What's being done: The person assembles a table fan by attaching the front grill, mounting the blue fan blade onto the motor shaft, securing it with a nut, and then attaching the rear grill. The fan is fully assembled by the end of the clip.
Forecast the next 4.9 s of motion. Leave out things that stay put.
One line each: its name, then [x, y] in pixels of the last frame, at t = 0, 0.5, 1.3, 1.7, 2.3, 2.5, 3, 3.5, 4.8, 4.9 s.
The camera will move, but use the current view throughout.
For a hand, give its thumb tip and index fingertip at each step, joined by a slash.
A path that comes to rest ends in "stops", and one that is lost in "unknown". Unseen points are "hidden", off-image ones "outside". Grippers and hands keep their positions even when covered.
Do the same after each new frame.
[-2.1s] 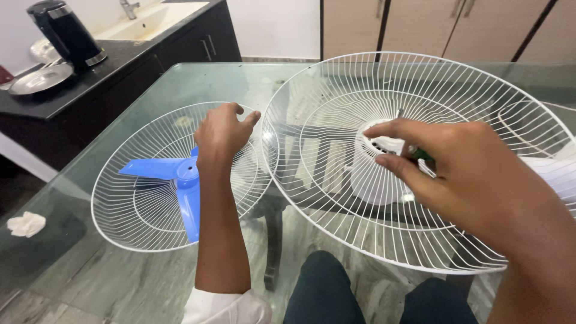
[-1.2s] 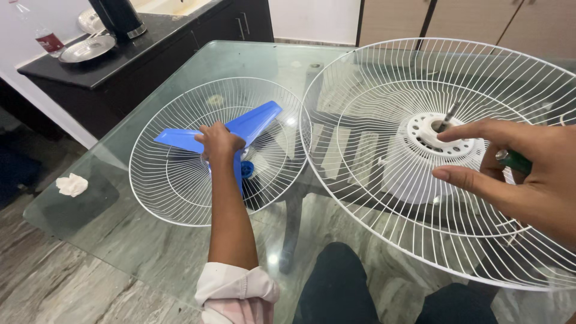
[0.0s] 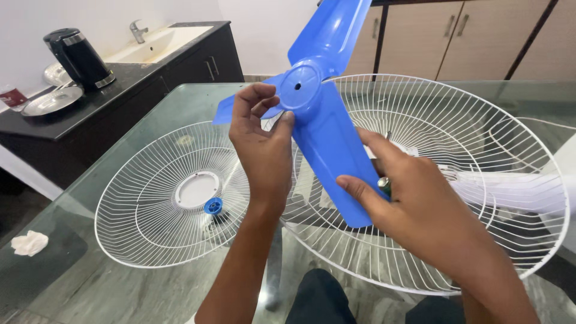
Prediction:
blue three-blade fan propeller: [299, 87] [404, 83] [407, 117] [402, 125] [398, 133] [397, 136] [395, 140] [391, 149] [396, 150] [396, 150]
green-handled screwdriver: [385, 186] outside [575, 153] [571, 158] [557, 160] [551, 161] [553, 163] [526, 166] [455, 161] [451, 153]
left hand: [294, 115]/[274, 89] [278, 111]/[276, 82] [292, 143]/[297, 135] [290, 160]/[298, 149] [292, 183]/[306, 165] [291, 193]/[302, 172] [304, 208]/[309, 173] [318, 191]/[322, 179] [234, 177]/[231, 160] [229, 187]/[224, 166]
right hand: [340, 180]/[347, 135] [520, 141]/[497, 116] [503, 155]/[492, 131] [501, 161]/[491, 140] [490, 170]/[485, 146] [487, 169]/[481, 147] [487, 179]/[485, 155] [476, 195]/[470, 169] [448, 142]/[437, 143] [447, 133]/[434, 135]

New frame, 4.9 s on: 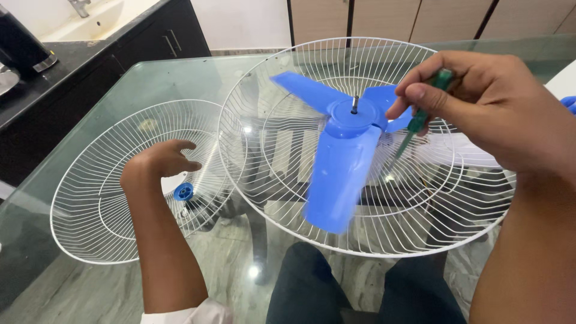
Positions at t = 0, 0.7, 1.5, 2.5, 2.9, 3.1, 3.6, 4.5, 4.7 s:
blue three-blade fan propeller: [354, 114] [354, 114] [354, 114] [354, 114] [354, 114] [354, 114] [389, 121] [377, 121] [377, 122]
blue plastic cap nut: [184, 192] [182, 175] [317, 100] [369, 122] [388, 100] [412, 97] [393, 97] [383, 102] [382, 101]
green-handled screwdriver: [421, 115] [459, 103] [473, 111] [423, 134] [447, 116] [468, 107] [412, 90] [417, 98] [415, 97]
left hand: [197, 169]/[191, 147] [198, 172]/[192, 158] [336, 96]/[319, 73] [361, 89]/[373, 85] [360, 97]/[359, 71] [338, 94]/[333, 73] [368, 180]/[369, 128] [356, 180]/[356, 132] [357, 179]/[357, 131]
right hand: [416, 94]/[404, 97] [442, 85]/[441, 82] [457, 82]/[452, 85] [355, 149]/[370, 101] [384, 125]/[386, 79] [410, 119]/[412, 80] [390, 110]/[381, 86] [385, 120]/[372, 96] [377, 116]/[368, 97]

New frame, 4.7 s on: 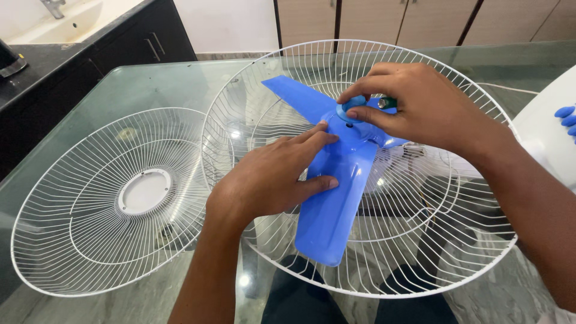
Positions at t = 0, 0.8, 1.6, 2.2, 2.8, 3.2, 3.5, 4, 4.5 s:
green-handled screwdriver: [388, 103] [390, 101] [395, 93] [396, 93] [395, 94] stops
right hand: [351, 122]/[342, 103] [355, 113]/[342, 95] [356, 116]/[353, 98] [355, 117]/[354, 95] [356, 117]/[357, 96] [368, 116]/[356, 87] [353, 116]/[355, 94] [352, 113]/[363, 95] [371, 114]/[360, 98]

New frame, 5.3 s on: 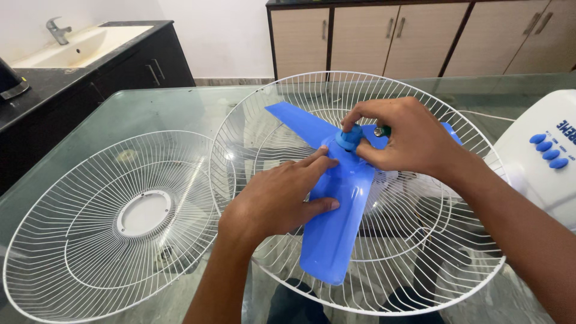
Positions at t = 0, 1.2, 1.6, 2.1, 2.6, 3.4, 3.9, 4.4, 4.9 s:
green-handled screwdriver: [383, 131] [383, 132] [386, 125] [380, 136] [379, 132] [379, 140] [376, 138] [375, 147] [384, 138]
right hand: [361, 145]/[348, 127] [360, 146]/[349, 130] [350, 143]/[353, 118] [366, 149]/[340, 132] [358, 155]/[337, 104] [353, 162]/[335, 111] [341, 171]/[340, 99] [336, 182]/[327, 109] [343, 170]/[341, 100]

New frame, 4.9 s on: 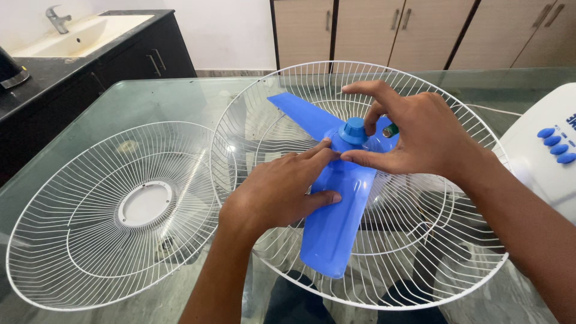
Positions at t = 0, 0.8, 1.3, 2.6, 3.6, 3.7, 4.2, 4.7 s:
green-handled screwdriver: [391, 131] [378, 141] [389, 130] [384, 133] [383, 135] [382, 134] [377, 146] [385, 137]
left hand: [335, 202]/[335, 153] [335, 201]/[335, 160] [335, 203]/[334, 157] [335, 202]/[336, 163] stops
right hand: [348, 163]/[348, 90] [340, 182]/[332, 98] [346, 167]/[350, 81] [345, 170]/[346, 81] [343, 168]/[347, 80] [343, 169]/[346, 79] [338, 186]/[327, 100] [343, 171]/[346, 81]

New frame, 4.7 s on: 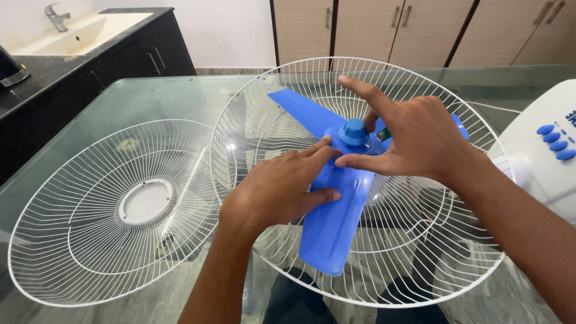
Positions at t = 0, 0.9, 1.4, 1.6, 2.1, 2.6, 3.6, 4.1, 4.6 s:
green-handled screwdriver: [384, 134] [383, 136] [376, 135] [369, 136] [381, 139] [383, 134] [398, 114] [386, 125] [391, 118]
left hand: [335, 200]/[335, 161] [336, 199]/[336, 159] [334, 201]/[336, 158] [335, 201]/[335, 157] stops
right hand: [342, 169]/[346, 78] [339, 173]/[340, 78] [338, 172]/[346, 73] [336, 181]/[334, 81] [341, 179]/[338, 80] [343, 158]/[354, 67] [363, 125]/[351, 106] [357, 145]/[342, 127] [355, 141]/[346, 112]

